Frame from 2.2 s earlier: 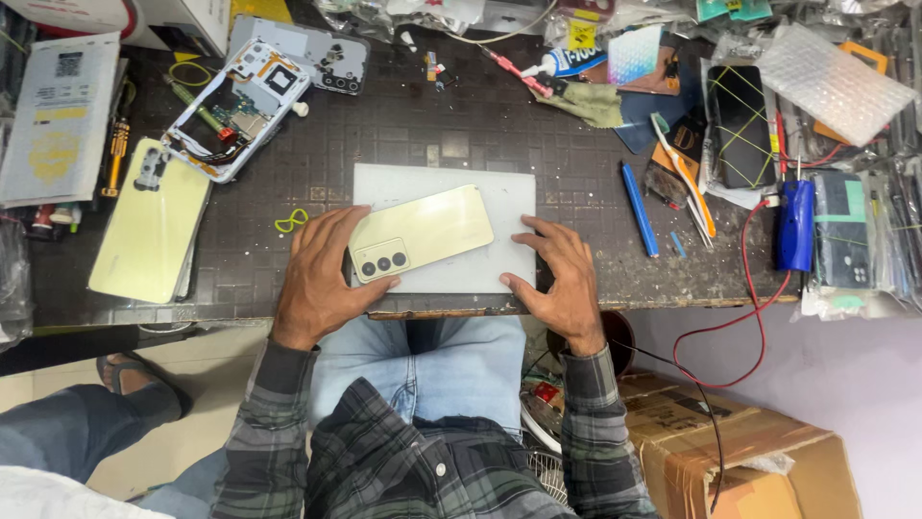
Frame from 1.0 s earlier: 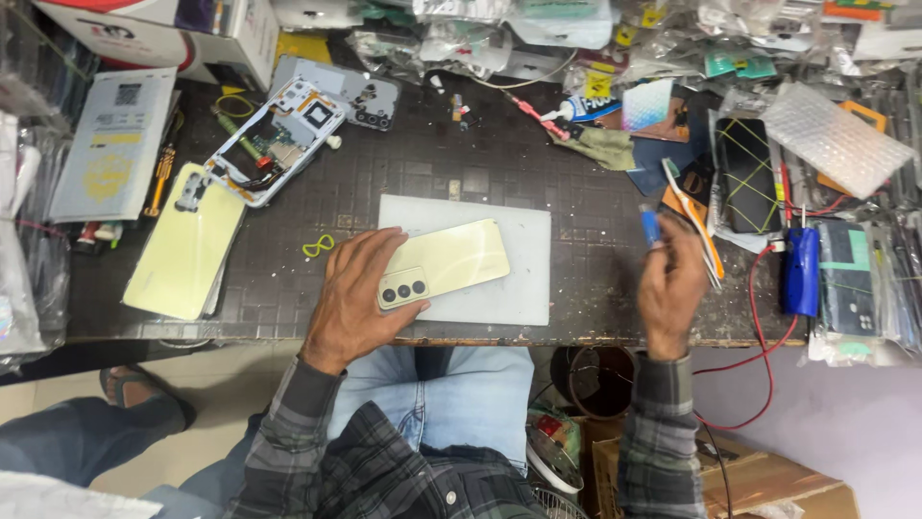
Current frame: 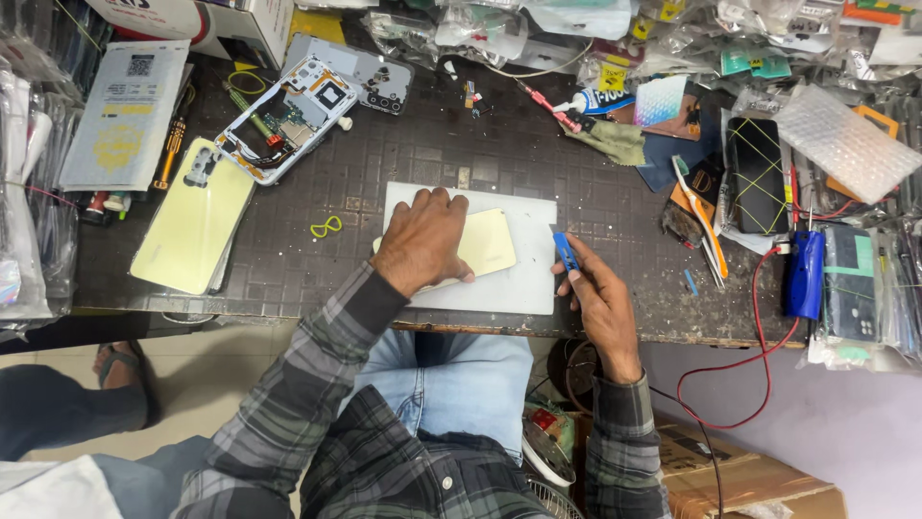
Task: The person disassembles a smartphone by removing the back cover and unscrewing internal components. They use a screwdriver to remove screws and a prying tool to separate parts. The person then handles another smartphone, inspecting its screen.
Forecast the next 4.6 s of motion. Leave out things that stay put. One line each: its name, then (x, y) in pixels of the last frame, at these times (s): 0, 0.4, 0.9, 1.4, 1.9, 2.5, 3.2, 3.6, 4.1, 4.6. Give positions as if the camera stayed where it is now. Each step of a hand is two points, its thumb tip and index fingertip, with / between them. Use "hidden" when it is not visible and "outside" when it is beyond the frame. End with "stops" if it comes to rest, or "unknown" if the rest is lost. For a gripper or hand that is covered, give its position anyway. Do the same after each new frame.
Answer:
smartphone body: (447, 247) (443, 244) (434, 282) (447, 308) (440, 311) (440, 310) (451, 327) stops
pale yellow phone back cover with grey inside: (447, 247) (443, 244) (434, 282) (447, 308) (440, 311) (440, 310) (451, 327) stops
blue utility knife: (569, 259) (571, 261) (558, 263) (559, 260) (560, 257) (563, 230) (533, 274) stops
left hand: (468, 282)/(455, 213) (466, 246)/(451, 208) (392, 218)/(468, 233) (398, 248)/(478, 258) (391, 250)/(470, 257) (390, 251)/(469, 256) (400, 267)/(482, 269) (398, 272)/(478, 272) (403, 274)/(482, 273) (408, 274)/(483, 275)
right hand: (573, 274)/(569, 236) (573, 274)/(574, 236) (559, 277)/(557, 243) (533, 264)/(523, 250) (565, 269)/(554, 252) (567, 238)/(568, 230) (503, 267)/(503, 257) stops

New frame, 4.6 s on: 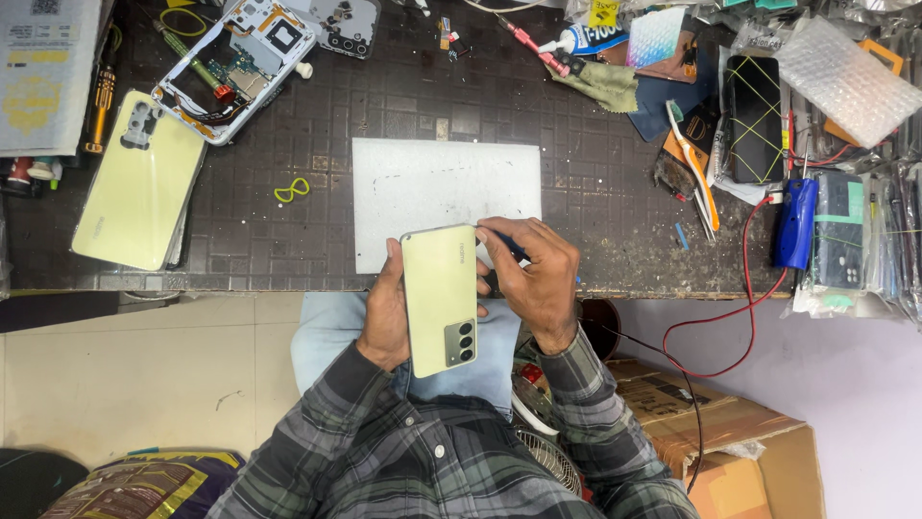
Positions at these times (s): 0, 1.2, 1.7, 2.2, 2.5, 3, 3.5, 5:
smartphone body: (439, 300) (444, 314) (442, 320) (442, 324) (444, 336) (452, 371) (447, 395) (436, 256)
pale yellow phone back cover with grey inside: (439, 300) (444, 314) (442, 320) (442, 324) (444, 336) (452, 371) (447, 395) (439, 260)
blue utility knife: (520, 248) (545, 247) (527, 249) (532, 255) (532, 259) (532, 282) (507, 308) (651, 190)
left hand: (388, 242)/(470, 241) (410, 244)/(480, 259) (419, 251)/(480, 279) (426, 254)/(483, 286) (440, 264)/(492, 298) (451, 300)/(502, 339) (445, 326)/(479, 335) (420, 201)/(482, 194)
right hand: (486, 235)/(487, 225) (496, 250)/(491, 240) (462, 256)/(465, 245) (465, 259)/(466, 250) (476, 266)/(471, 262) (491, 314)/(484, 303) (472, 341)/(465, 327) (599, 168)/(603, 155)

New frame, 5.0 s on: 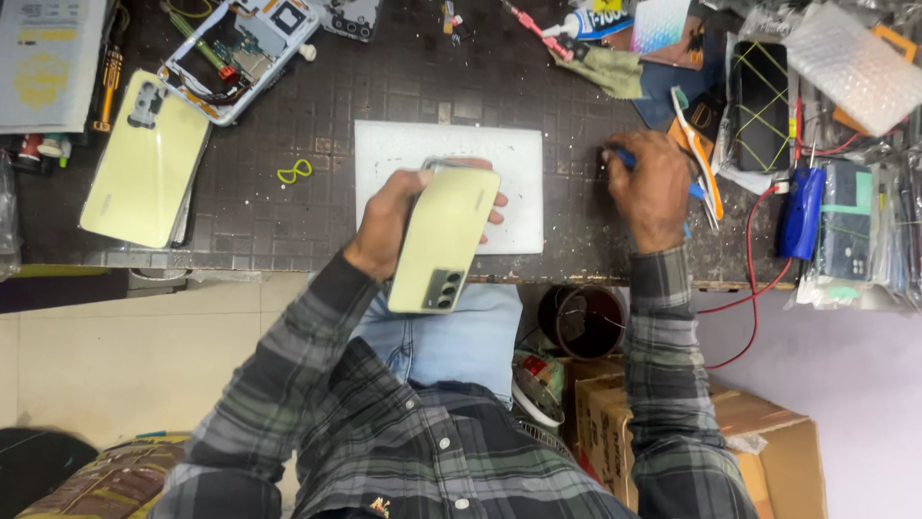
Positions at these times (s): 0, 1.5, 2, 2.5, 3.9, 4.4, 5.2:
smartphone body: (441, 235) (456, 210) (452, 206) (466, 153) (473, 174) stops
pale yellow phone back cover with grey inside: (444, 239) (460, 215) (464, 224) (486, 185) (482, 182) stops
left hand: (426, 178)/(488, 173) (482, 123)/(502, 165) (482, 126)/(500, 153) (449, 79)/(516, 135) (419, 143)/(473, 121) (403, 144)/(461, 121) (398, 141)/(459, 117)
right hand: (607, 152)/(611, 139) (486, 184)/(484, 174) (500, 197)/(490, 191) (513, 164)/(512, 140) (514, 189)/(506, 155) (486, 183)/(481, 154) (489, 182)/(475, 146)

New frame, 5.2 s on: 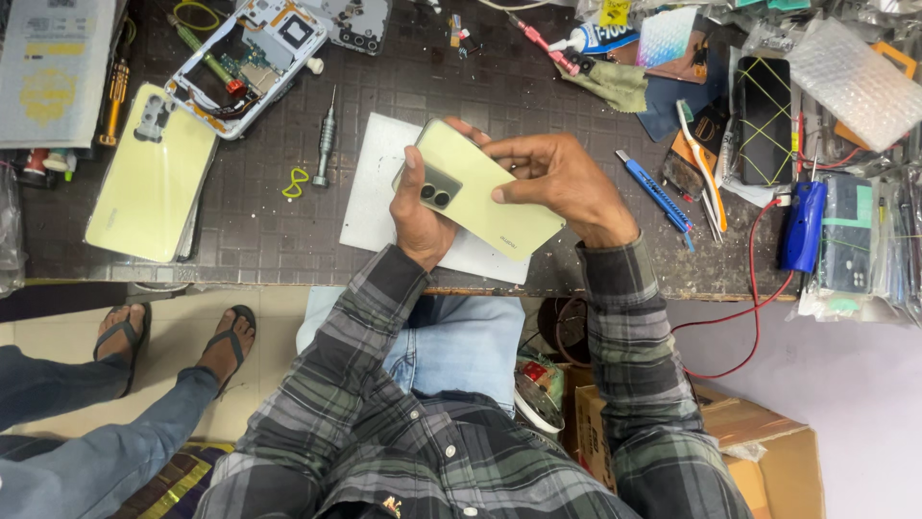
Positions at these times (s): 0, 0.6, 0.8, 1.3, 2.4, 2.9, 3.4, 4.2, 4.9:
smartphone body: (473, 185) (473, 183) (472, 181) (473, 177) (472, 174) (463, 166) (454, 164) (457, 170) (408, 219)
pale yellow phone back cover with grey inside: (480, 190) (479, 189) (478, 187) (480, 184) (483, 186) (469, 194) (446, 224) (467, 292) (488, 125)
left hand: (405, 154)/(464, 131) (398, 148)/(460, 129) (398, 148)/(461, 128) (398, 147)/(458, 127) (394, 143)/(461, 123) (369, 137)/(456, 119) (384, 133)/(437, 108) (390, 143)/(429, 108) (326, 204)/(367, 159)
right hand: (493, 194)/(479, 159) (470, 177)/(473, 157) (472, 178)/(472, 158) (473, 177)/(470, 148) (458, 177)/(458, 152) (451, 184)/(452, 160) (426, 218)/(425, 199) (481, 286)/(465, 273) (473, 128)/(457, 116)

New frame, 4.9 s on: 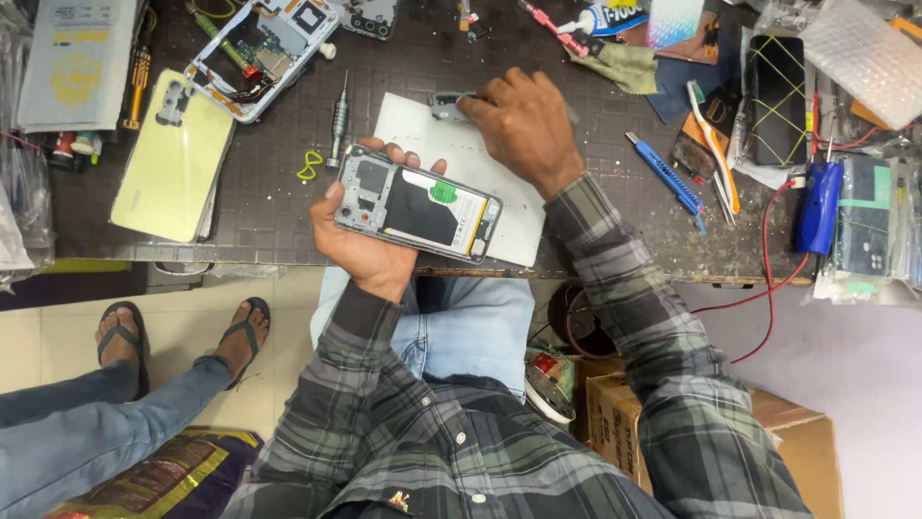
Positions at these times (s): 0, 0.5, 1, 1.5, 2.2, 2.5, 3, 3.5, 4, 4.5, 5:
smartphone body: (418, 203) (424, 214) (425, 198) (468, 167) (470, 183) stops
pale yellow phone back cover with grey inside: (497, 110) (478, 78) stops
grey precision screwdriver: (340, 121) (340, 121) (340, 121) (340, 121) (340, 121) (323, 126) (615, 111) (625, 167) (593, 148) (588, 147) (576, 136)
left hand: (334, 188)/(376, 142) (354, 196)/(393, 156) (343, 181)/(385, 136) (425, 159)/(417, 114) (398, 234)/(384, 188) (394, 238)/(379, 198) (408, 235)/(389, 165) (430, 227)/(420, 142) stops
right hand: (482, 112)/(465, 100) (445, 115)/(460, 69) (508, 175)/(503, 135) (500, 224)/(492, 138) (465, 143)/(427, 122) (340, 123)/(315, 115) (592, 120)/(672, 55) (615, 177)/(666, 130) (582, 157)/(617, 106) (561, 149)/(596, 119) (576, 150)/(586, 105)

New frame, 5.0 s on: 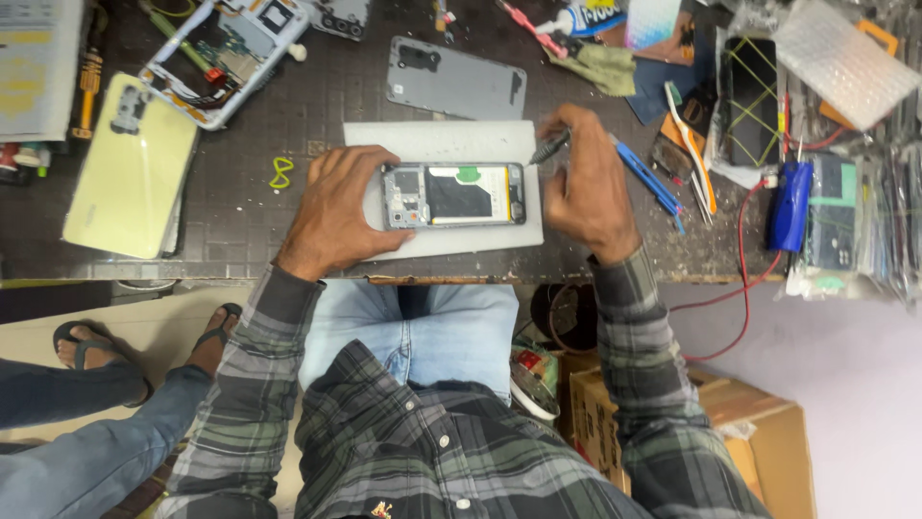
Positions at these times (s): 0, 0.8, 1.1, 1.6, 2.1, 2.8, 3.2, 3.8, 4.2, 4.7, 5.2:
grey precision screwdriver: (550, 147) (554, 152) (550, 148) (549, 150) (576, 148) (577, 158) (587, 158) (565, 153) (555, 152) (543, 148) (540, 145)
left hand: (406, 238)/(392, 158) (406, 239)/(394, 162) (405, 241)/(390, 163) (405, 239)/(391, 162) (416, 221)/(396, 155) (488, 222)/(483, 188) (496, 212)/(486, 182) (490, 186)/(481, 183) (489, 191)/(480, 186) (491, 221)/(486, 211) (453, 85)/(450, 82)
right hand: (551, 159)/(559, 115) (545, 167)/(565, 113) (540, 169)/(559, 106) (539, 165)/(555, 100) (554, 168)/(596, 103) (555, 171)/(603, 119) (559, 169)/(614, 118) (541, 164)/(589, 110) (529, 161)/(567, 118) (538, 161)/(550, 107) (521, 158)/(548, 97)

